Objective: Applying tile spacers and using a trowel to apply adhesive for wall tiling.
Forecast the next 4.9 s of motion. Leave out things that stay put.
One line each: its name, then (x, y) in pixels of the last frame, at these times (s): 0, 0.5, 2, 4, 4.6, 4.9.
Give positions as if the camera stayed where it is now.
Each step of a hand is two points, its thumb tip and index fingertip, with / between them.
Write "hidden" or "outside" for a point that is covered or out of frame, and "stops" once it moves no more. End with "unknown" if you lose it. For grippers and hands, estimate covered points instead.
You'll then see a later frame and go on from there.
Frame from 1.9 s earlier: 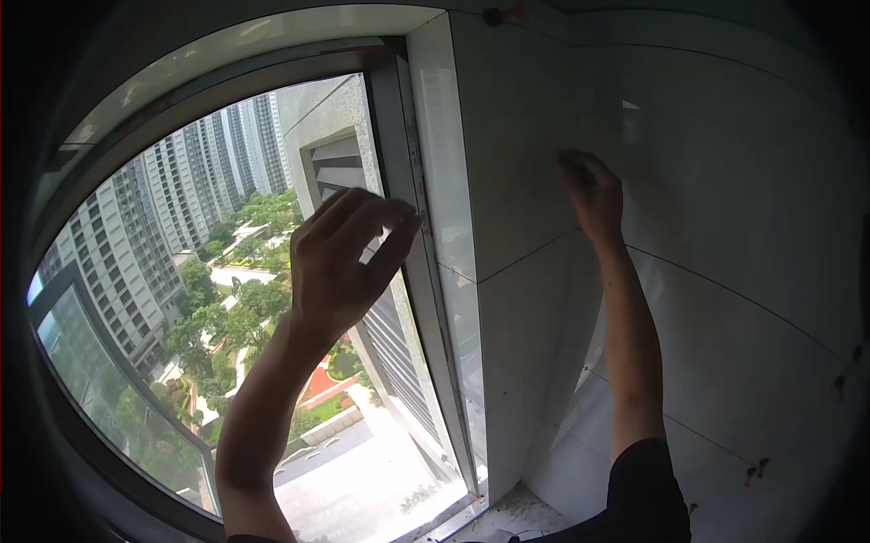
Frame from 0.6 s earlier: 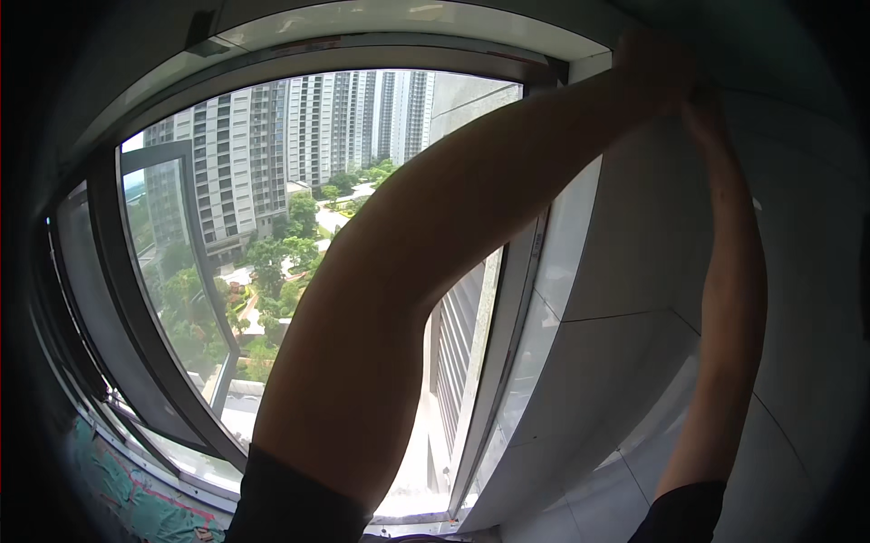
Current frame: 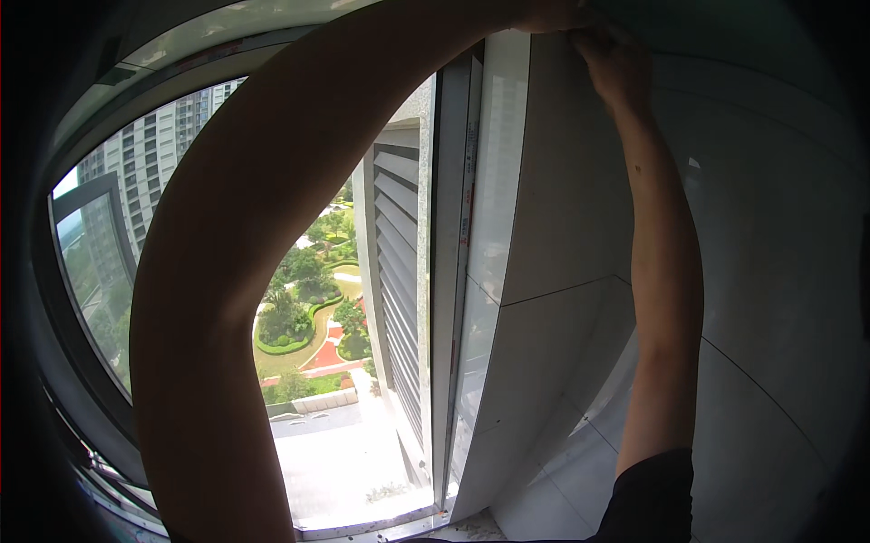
left hand: (582, 20)/(558, 5) (534, 20)/(526, 8) (531, 36)/(537, 16) (609, 134)/(598, 76) (418, 530)/(416, 525) (407, 525)/(405, 526)
right hand: (571, 27)/(591, 27) (608, 37)/(621, 52) (618, 34)/(635, 44) (748, 445)/(746, 449) unknown

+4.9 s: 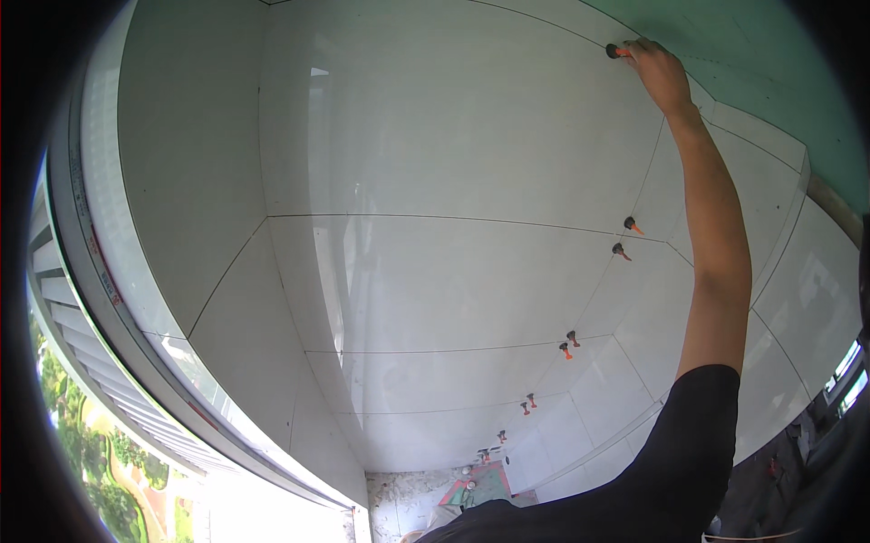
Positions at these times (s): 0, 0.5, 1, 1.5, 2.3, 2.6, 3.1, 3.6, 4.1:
black and orange tile leveler: (617, 52) (616, 57) (628, 54) (615, 55) (595, 56) (607, 58) hidden hidden hidden
left hand: outside (373, 511)/(371, 508) (473, 186)/(475, 168) (467, 137)/(475, 117) stops
right hand: (629, 57)/(632, 48) (625, 54)/(636, 54) (619, 51)/(627, 44) (621, 49)/(611, 35) (629, 51)/(647, 61) (635, 56)/(645, 56) (670, 93)/(676, 116) (669, 96)/(681, 111) (673, 104)/(679, 98)

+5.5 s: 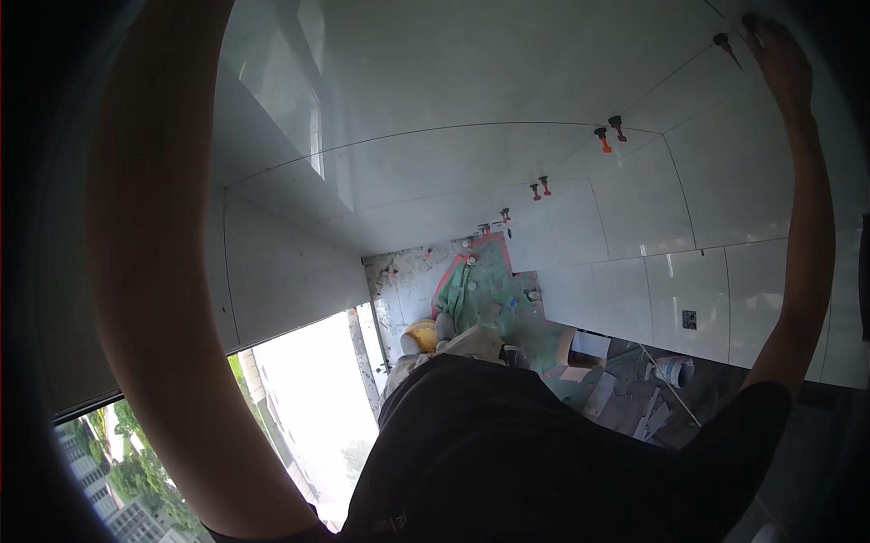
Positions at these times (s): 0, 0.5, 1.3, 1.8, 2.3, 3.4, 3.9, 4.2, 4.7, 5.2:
black and orange tile leveler: (750, 24) (742, 21) (747, 23) (752, 28) (748, 25) (753, 27) (745, 19) (750, 23) (720, 120) hidden
right hand: (753, 27)/(750, 13) (748, 30)/(750, 32) (742, 29)/(750, 50) (756, 26)/(755, 49) (750, 38)/(746, 50) (753, 45)/(766, 53) (755, 40)/(750, 45) (755, 39)/(767, 54) (748, 117)/(744, 136) (725, 65)/(737, 76)

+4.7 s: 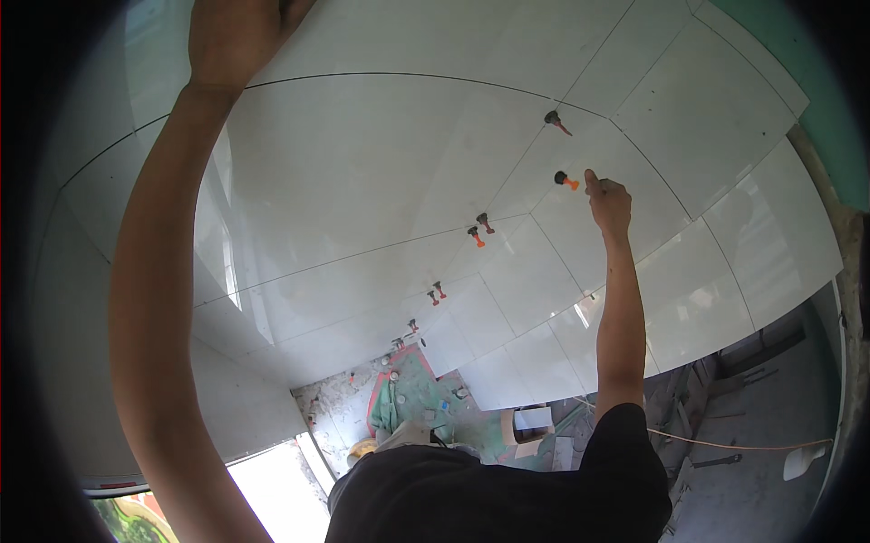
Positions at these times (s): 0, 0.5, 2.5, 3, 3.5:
black and red tile leveler: (556, 121) (555, 121) (548, 118) (549, 161) hidden
right hand: (591, 166)/(593, 183) (560, 132)/(573, 137) (557, 118)/(539, 134) (552, 173)/(541, 186) (483, 232)/(496, 230)

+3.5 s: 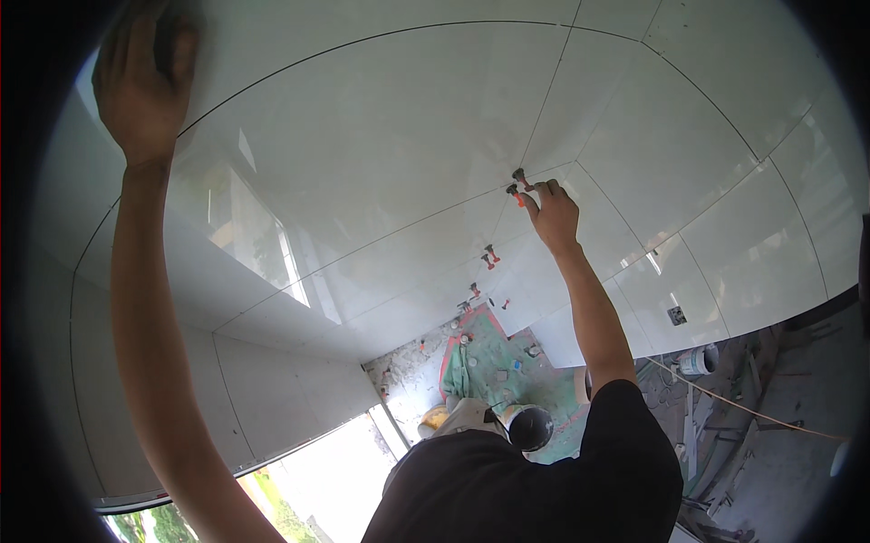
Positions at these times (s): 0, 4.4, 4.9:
left hand: (190, 6)/outside (385, 196)/(371, 177) (432, 414)/(423, 411)
right hand: (524, 191)/(539, 188) (491, 264)/(501, 260) (475, 264)/(481, 266)

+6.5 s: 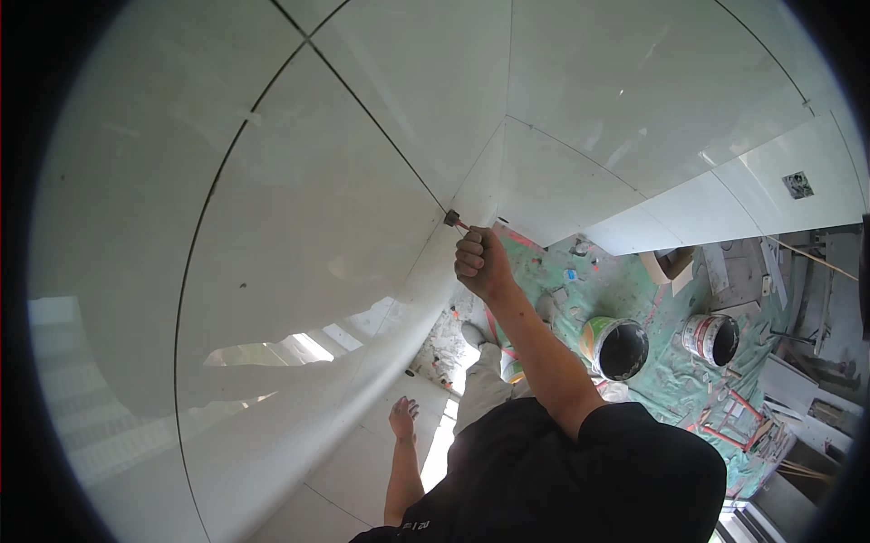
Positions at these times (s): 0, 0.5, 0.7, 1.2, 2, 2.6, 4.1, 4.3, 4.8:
black and red tile leveler: (455, 221) (465, 238) (509, 248) hidden hidden hidden hidden hidden hidden
black and red tile leveler: hidden hidden hidden (463, 247) (463, 247) (463, 247) (479, 240) (526, 227) hidden
left hand: (403, 396)/(405, 393) (489, 394)/(484, 394) (476, 384)/(474, 382) (475, 341)/(464, 333) (461, 334)/(454, 329) (453, 348)/(446, 343) stops
right hand: (475, 225)/(481, 238) (476, 251)/(480, 242) (537, 267)/(543, 263) (518, 294)/(518, 298) (477, 255)/(482, 246) (468, 242)/(475, 236) (485, 242)/(485, 243) (491, 246)/(496, 241) (481, 253)/(481, 249)

